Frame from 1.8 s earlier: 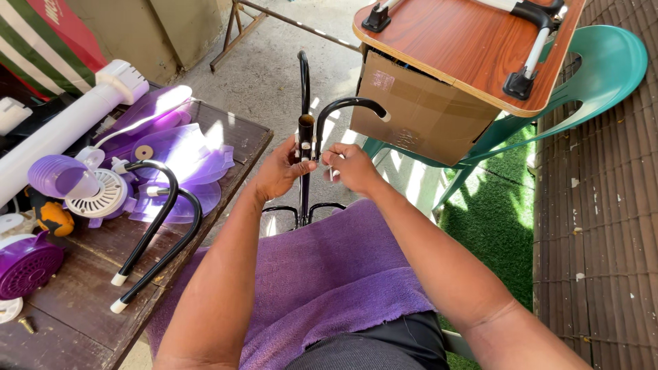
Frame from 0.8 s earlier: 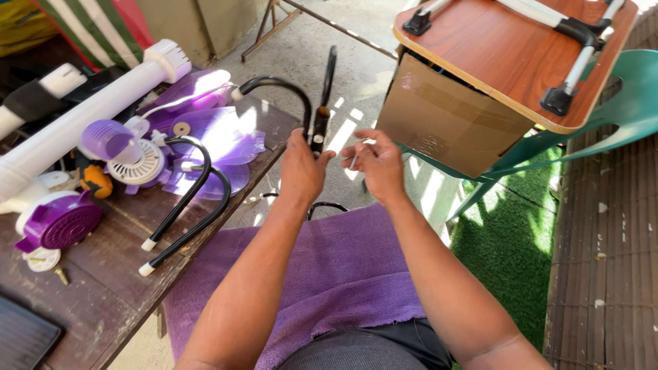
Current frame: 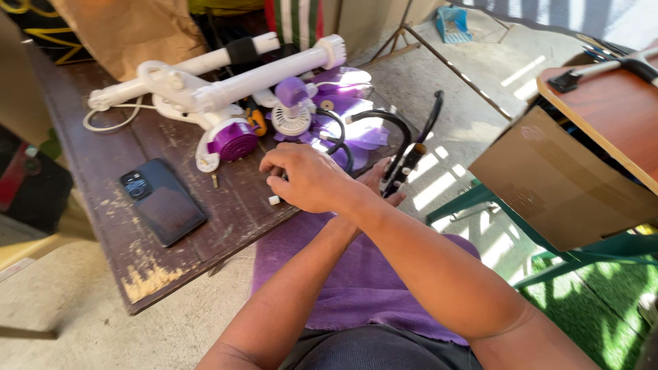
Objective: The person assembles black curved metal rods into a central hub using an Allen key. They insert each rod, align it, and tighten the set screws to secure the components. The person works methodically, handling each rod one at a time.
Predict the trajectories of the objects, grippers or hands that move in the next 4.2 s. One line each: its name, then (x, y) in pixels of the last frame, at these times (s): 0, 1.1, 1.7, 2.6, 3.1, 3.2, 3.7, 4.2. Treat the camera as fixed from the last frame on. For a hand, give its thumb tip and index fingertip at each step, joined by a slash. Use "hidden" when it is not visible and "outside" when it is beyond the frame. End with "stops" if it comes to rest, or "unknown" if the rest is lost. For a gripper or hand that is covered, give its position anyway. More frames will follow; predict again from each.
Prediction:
black metal hub pole with curved hooks: (405, 168) (417, 161) stops
black curved rod with white tips: (342, 134) (342, 134) (342, 134) (352, 139) (349, 124) (336, 111) (428, 179) (447, 161)
small metal screw: (215, 180) hidden hidden hidden hidden hidden (457, 204) hidden
left hand: (406, 197)/(393, 156) (243, 166)/(227, 160) (249, 151)/(232, 158) (300, 157)/(301, 147) (325, 155)/(321, 147) (317, 153)/(311, 145) (396, 216)/(396, 209) (425, 187)/(425, 179)
right hand: (270, 182)/(266, 171) (273, 169)/(265, 153) (278, 164)/(273, 154) (358, 176)/(362, 175) (385, 179)/(387, 177) (390, 182)/(391, 178) (474, 204)/(462, 201) (516, 164)/(499, 174)

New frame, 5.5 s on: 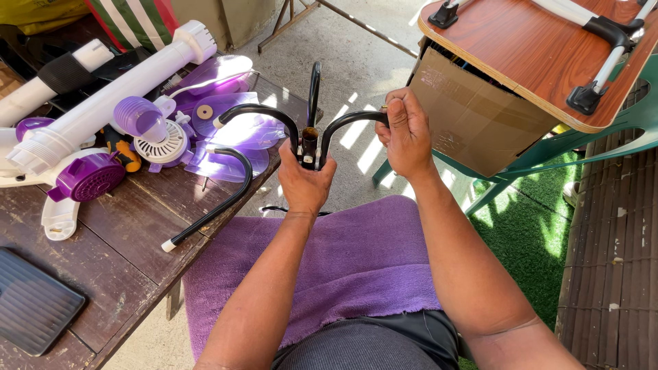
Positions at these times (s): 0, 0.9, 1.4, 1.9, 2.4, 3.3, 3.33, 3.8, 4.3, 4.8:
right hand: (397, 102)/(385, 113) (431, 117)/(419, 121) (334, 156)/(336, 149) (330, 154)/(328, 148) (324, 150)/(333, 154) (326, 153)/(332, 151) (325, 150)/(332, 153) (325, 151)/(331, 152) (358, 194)/(348, 170) (348, 175)/(347, 156)

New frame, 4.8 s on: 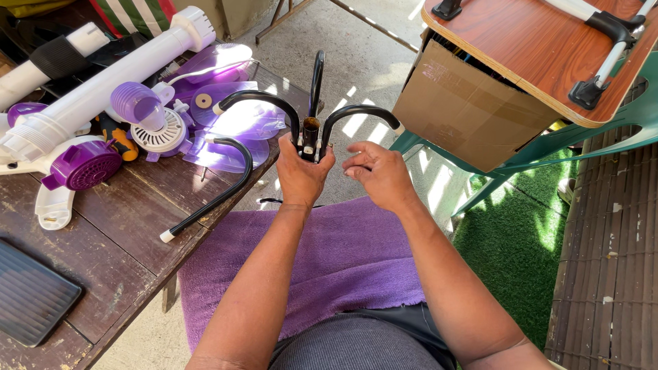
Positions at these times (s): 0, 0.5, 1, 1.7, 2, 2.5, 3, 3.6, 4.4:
silver Allen key: hidden (340, 174) (343, 154) (343, 151) (334, 169) (339, 144) (339, 158) (340, 142) (337, 144)
left hand: (331, 148)/(303, 137) (329, 147)/(301, 136) (339, 158)/(319, 134) (335, 153)/(314, 139) (336, 155)/(312, 140) (336, 155)/(311, 139) (335, 154)/(310, 139) (335, 157)/(311, 140) (333, 160)/(309, 143)
right hand: (350, 170)/(348, 152) (345, 174)/(341, 164) (348, 148)/(365, 121) (340, 148)/(357, 143) (340, 149)/(369, 124) (343, 131)/(348, 130) (341, 178)/(344, 167) (337, 122)/(335, 127) (340, 150)/(341, 141)

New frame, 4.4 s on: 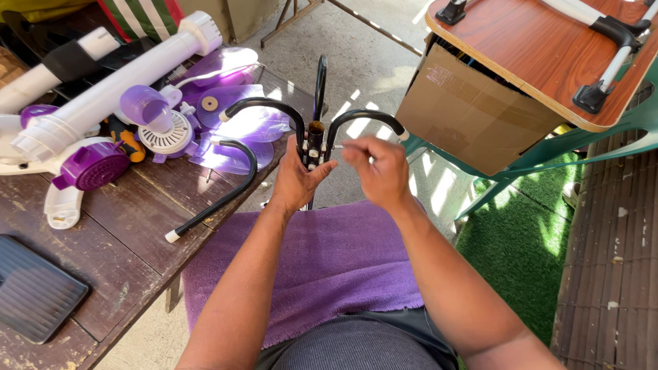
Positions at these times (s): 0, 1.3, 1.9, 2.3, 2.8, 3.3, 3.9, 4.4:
silver Allen key: (340, 147) (343, 146) (342, 141) (336, 141) (342, 151) (362, 158) hidden hidden
small metal screw: (209, 176) (209, 176) (209, 176) hidden hidden hidden (327, 186) (328, 166)
left hand: (336, 163)/(313, 146) (331, 173)/(313, 141) (276, 175)/(260, 168) (208, 172)/(198, 176) (213, 175)/(183, 181) (195, 178)/(192, 180) (322, 186)/(317, 186) (326, 174)/(287, 146)
right hand: (343, 153)/(344, 144) (339, 127)/(337, 134) (341, 123)/(336, 131) (341, 129)/(336, 134) (342, 128)/(336, 137) (342, 167)/(354, 178) (334, 189)/(333, 181) (333, 165)/(333, 161)

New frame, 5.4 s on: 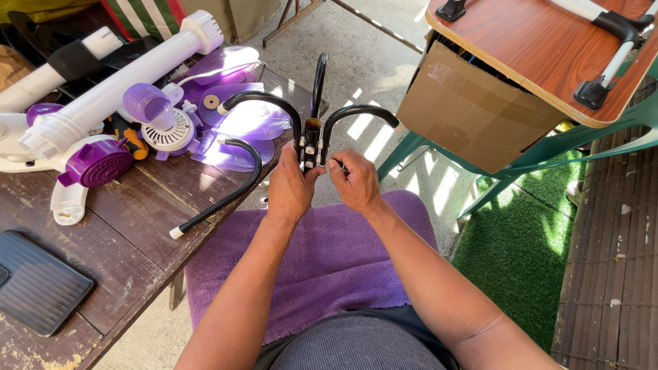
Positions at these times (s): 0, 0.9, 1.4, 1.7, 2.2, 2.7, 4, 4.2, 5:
silver Allen key: hidden hidden hidden hidden hidden hidden (341, 240) (340, 241) (350, 163)
left hand: (325, 167)/(299, 144) (328, 173)/(303, 153) (329, 173)/(304, 152) (328, 173)/(305, 152) (333, 174)/(308, 156) (331, 173)/(305, 154) (328, 166)/(299, 145) (329, 168)/(299, 148) (329, 173)/(300, 155)
right hand: (328, 161)/(332, 162) (326, 164)/(337, 178) (329, 166)/(333, 170) (331, 171)/(338, 165) (333, 169)/(338, 168) (333, 165)/(337, 169) (353, 248)/(347, 242) (354, 241)/(349, 238) (356, 161)/(354, 161)

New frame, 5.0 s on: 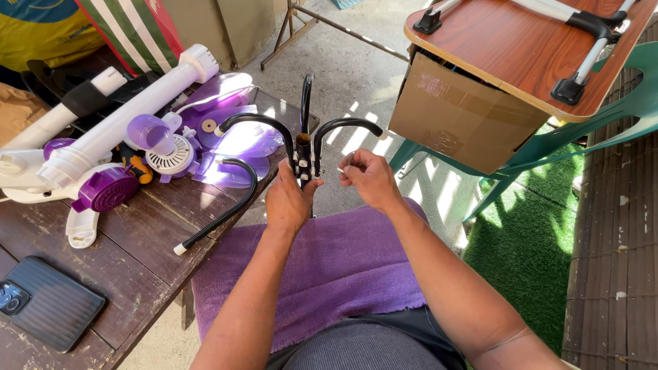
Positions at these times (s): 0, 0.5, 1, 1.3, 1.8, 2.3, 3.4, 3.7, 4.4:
silver Allen key: (341, 171) (333, 169) (331, 170) (328, 169) (329, 169) (332, 181) (328, 161) (329, 182) (328, 175)
right hand: (347, 169)/(345, 168) (338, 170)/(337, 164) (332, 172)/(330, 168) (331, 170)/(329, 167) (328, 168)/(328, 162) (332, 186)/(328, 197) (327, 147)/(332, 146) (334, 183)/(334, 170) (333, 173)/(329, 181)

